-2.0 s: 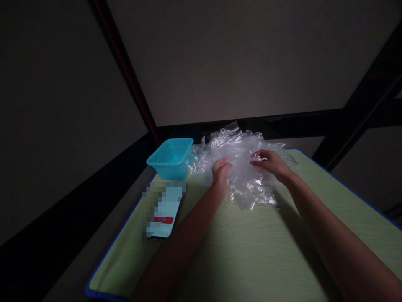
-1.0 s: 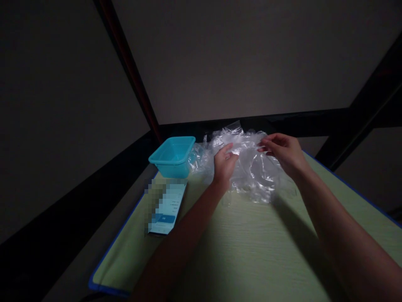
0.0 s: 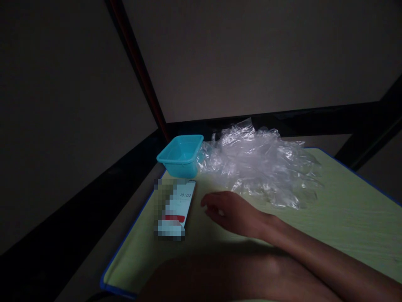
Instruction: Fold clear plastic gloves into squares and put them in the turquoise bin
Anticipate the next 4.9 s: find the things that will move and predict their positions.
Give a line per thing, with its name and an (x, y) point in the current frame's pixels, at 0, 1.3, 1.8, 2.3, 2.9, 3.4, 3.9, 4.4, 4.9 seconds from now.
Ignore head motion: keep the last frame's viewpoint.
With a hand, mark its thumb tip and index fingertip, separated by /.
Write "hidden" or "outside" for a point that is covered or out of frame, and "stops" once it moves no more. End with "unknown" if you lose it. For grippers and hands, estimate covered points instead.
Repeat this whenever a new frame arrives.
clear plastic glove: hidden (268, 178) (266, 174) (274, 165) (274, 209) (282, 226) (275, 229) (282, 245) (279, 244)
left hand: (351, 275)/(361, 280) (259, 176)/(249, 153) (246, 156)/(230, 141) (251, 143)/(243, 118) (237, 199)/(249, 188) (238, 215)/(245, 215) (233, 213)/(240, 219) (244, 231)/(249, 237) (228, 227)/(247, 229)
right hand: (210, 209)/(201, 209) (269, 158)/(265, 150) (269, 154)/(264, 139) (287, 139)/(294, 113) (290, 218)/(275, 218) (278, 249)/(260, 226) (277, 188)/(263, 183) (255, 172)/(252, 173) (274, 189)/(262, 189)

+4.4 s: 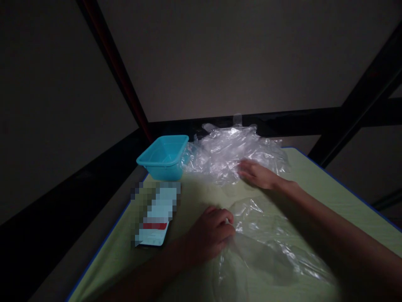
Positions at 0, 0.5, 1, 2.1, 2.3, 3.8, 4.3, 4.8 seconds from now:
clear plastic glove: (261, 243) (258, 243) (252, 246) (258, 245) (259, 246) (253, 222) (284, 214) (260, 259)
left hand: (226, 232)/(230, 238) (210, 230)/(229, 230) (213, 205)/(215, 198) (214, 220)/(218, 202) (212, 224)/(217, 197) (209, 204)/(209, 205) (201, 194)/(206, 194) (199, 231)/(208, 244)
right hand: (238, 172)/(235, 173) (254, 189)/(244, 189) (250, 209)/(246, 209) (260, 205)/(265, 212) (261, 204)/(264, 209) (280, 183)/(281, 181) unknown

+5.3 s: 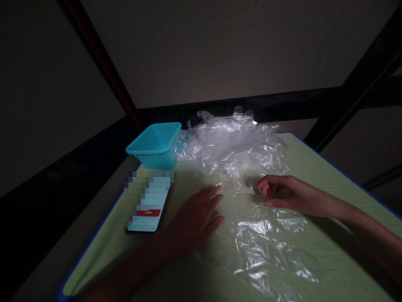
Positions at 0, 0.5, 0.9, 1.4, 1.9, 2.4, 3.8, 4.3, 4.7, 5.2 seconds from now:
clear plastic glove: (251, 233) (253, 237) (265, 245) (259, 243) (258, 240) (251, 238) (250, 242) (245, 237) stops
left hand: (221, 217)/(223, 198) (229, 241)/(231, 205) (240, 270)/(246, 224) (249, 275)/(250, 225) (247, 272)/(250, 225) (229, 225)/(226, 197) (205, 198)/(207, 189) (204, 203)/(207, 191) (207, 204)/(209, 193) (202, 199)/(208, 200)
right hand: (261, 203)/(260, 196) (288, 181)/(272, 184) (253, 197)/(243, 188) (245, 207)/(257, 209) (254, 190)/(257, 183) (239, 219)/(224, 198) (262, 208)/(249, 190) (230, 198)/(221, 190) (237, 189)/(236, 193) (246, 209)/(244, 212)

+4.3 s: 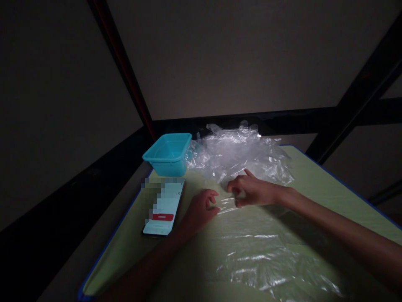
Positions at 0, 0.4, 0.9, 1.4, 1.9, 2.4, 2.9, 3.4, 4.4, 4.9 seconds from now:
clear plastic glove: (256, 245) (258, 247) (259, 246) (257, 246) (258, 248) (259, 249) (260, 251) (260, 250) (268, 250) (264, 246)
left hand: (214, 210)/(218, 198) (218, 211)/(220, 200) (213, 206)/(219, 207) (211, 207)/(222, 207) (222, 219)/(228, 208) (240, 240)/(236, 207) (238, 243)/(238, 210) unknown
right hand: (240, 206)/(231, 198) (248, 197)/(246, 201) (257, 216)/(254, 220) (256, 228)/(242, 208) (256, 241)/(238, 214) (257, 241)/(237, 206) (262, 253)/(240, 212) (265, 253)/(243, 213) (276, 199)/(266, 183) (286, 182)/(281, 175)

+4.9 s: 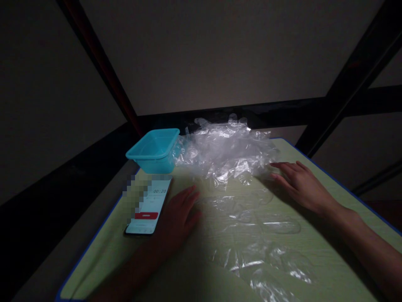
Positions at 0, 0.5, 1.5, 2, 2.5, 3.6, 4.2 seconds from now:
clear plastic glove: (246, 239) (243, 238) (244, 239) (241, 241) (239, 241) (234, 235) (232, 231)
left hand: (197, 210)/(198, 196) (198, 210)/(202, 204) (198, 213)/(200, 197) (207, 227)/(212, 226) outside/(257, 271) (234, 300)/(247, 263) (230, 285)/(242, 262)
right hand: (271, 175)/(267, 168) (251, 216)/(237, 203) (254, 225)/(236, 213) outside/(258, 276) outside (275, 266)/(268, 271) (265, 234)/(257, 219)

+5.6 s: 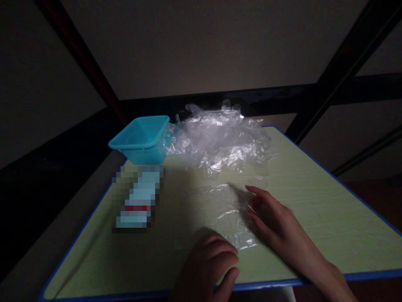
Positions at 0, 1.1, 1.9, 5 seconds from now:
clear plastic glove: (225, 216) (224, 216) (226, 217) (235, 242)
left hand: (234, 268)/(244, 270) (238, 269)/(243, 267) (237, 269)/(241, 269) (197, 270)/(209, 257)
right hand: (252, 212)/(245, 189) (249, 226)/(236, 203) (245, 249)/(239, 213) unknown

